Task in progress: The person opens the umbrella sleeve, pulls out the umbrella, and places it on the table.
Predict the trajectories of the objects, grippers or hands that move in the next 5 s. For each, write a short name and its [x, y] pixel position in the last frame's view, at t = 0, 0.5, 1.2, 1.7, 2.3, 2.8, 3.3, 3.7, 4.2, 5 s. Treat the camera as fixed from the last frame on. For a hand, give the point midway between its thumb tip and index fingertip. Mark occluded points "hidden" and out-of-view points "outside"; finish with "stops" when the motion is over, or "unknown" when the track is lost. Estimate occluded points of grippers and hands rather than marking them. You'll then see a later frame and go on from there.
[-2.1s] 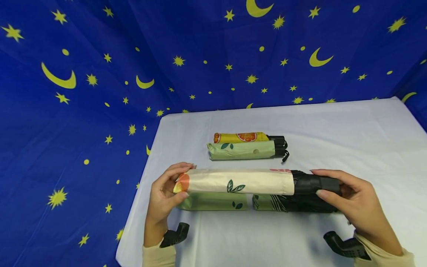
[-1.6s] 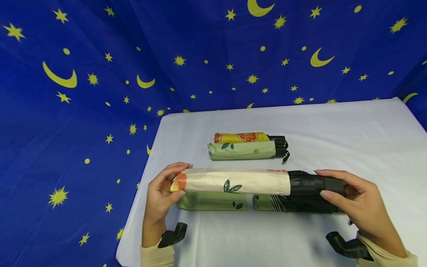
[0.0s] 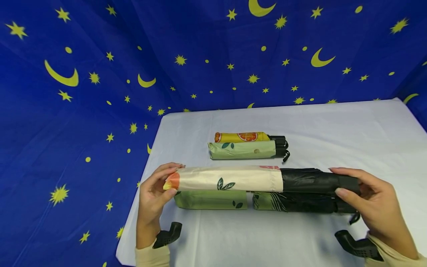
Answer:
cream umbrella sleeve with leaf print: [224, 179] [225, 179] [218, 178] [217, 179] [213, 179] [208, 177] [205, 161] [214, 162] [215, 163] [220, 164]
black folded umbrella with yellow tip: [312, 181] [312, 181] [314, 180] [314, 180] [314, 181] [314, 179] [305, 168] [297, 166] [294, 168] [290, 168]
left hand: [175, 179] [174, 179] [170, 178] [169, 178] [164, 176] [159, 173] [166, 160] [181, 161] [183, 158] [214, 145]
right hand: [333, 178] [335, 179] [341, 179] [342, 179] [347, 178] [353, 177] [345, 169] [329, 167] [321, 171] [282, 150]

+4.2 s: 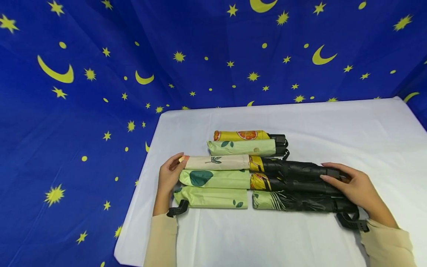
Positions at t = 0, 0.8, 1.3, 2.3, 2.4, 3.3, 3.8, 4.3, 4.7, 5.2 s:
light green umbrella sleeve with small leaves: [242, 148] [242, 150] [246, 142] [244, 133] [244, 134] [246, 139] [249, 141] [246, 142] [244, 141] [239, 140]
black folded umbrella with pink tip: [281, 149] [281, 149] [289, 140] [306, 134] [308, 135] [311, 143] stops
left hand: [182, 156] [213, 143] [217, 139] [203, 134] [202, 134] [202, 139] [202, 140] [203, 139] [201, 138] [196, 136]
right hand: [321, 171] [282, 149] [289, 137] [305, 136] [307, 137] [306, 144] [310, 143] [315, 141] [320, 140] [323, 139]

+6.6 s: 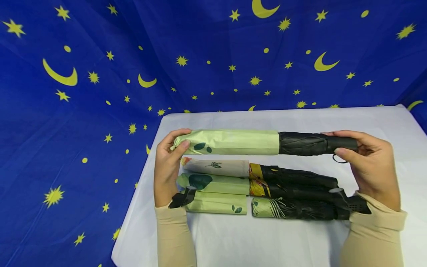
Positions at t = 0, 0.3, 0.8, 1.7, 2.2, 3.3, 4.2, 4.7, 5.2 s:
light green umbrella sleeve with small leaves: hidden hidden hidden hidden hidden [182, 144] [205, 155] [213, 170] [213, 170]
black folded umbrella with pink tip: [312, 144] [314, 143] [313, 142] [315, 143] [319, 144] [313, 144] [290, 159] [295, 167] [296, 183]
left hand: [187, 137] [186, 137] [184, 136] [180, 136] [178, 137] [169, 137] [188, 144] [195, 141] [219, 137]
right hand: [334, 141] [337, 141] [343, 140] [351, 139] [357, 139] [368, 139] [329, 155] [321, 163] [289, 148]

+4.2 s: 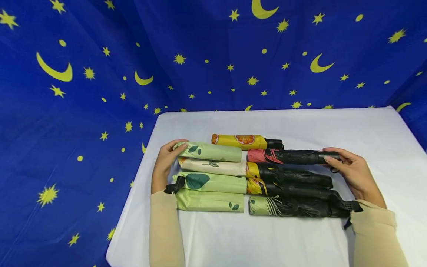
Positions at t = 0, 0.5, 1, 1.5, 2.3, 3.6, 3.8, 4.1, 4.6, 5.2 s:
light green umbrella sleeve with small leaves: [208, 152] [219, 170] stops
black folded umbrella with pink tip: [294, 156] [292, 163] [294, 171] stops
yellow umbrella sleeve with orange slice print: [240, 141] [240, 141] [240, 141] [240, 147] [243, 147] [246, 152] stops
black folded umbrella with pale stripes: [274, 144] [274, 144] [274, 144] [276, 149] [300, 148] [307, 153] [307, 153] [308, 152] [314, 151] [314, 151]
left hand: [185, 143] [192, 139] [216, 136] [217, 142] [208, 142] [211, 150] [210, 150] [209, 149] [205, 147] [202, 147]
right hand: [324, 154] [316, 162] [285, 148] [278, 147] [299, 144] [304, 150] [306, 150] [310, 149] [320, 147] [326, 148]

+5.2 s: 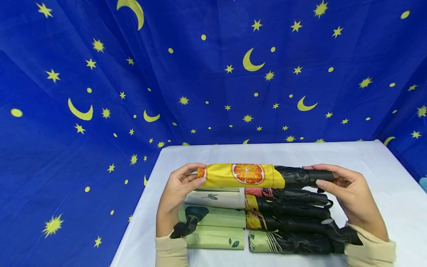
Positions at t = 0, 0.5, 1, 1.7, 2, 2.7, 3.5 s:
yellow umbrella sleeve with orange slice print: [241, 176] [239, 175] [237, 176] [234, 176] [233, 176] [228, 177] [224, 175]
left hand: [203, 174] [201, 175] [200, 175] [196, 174] [195, 174] [192, 174] [187, 172]
right hand: [314, 174] [321, 174] [325, 174] [330, 174] [332, 175] [338, 174] [344, 173]

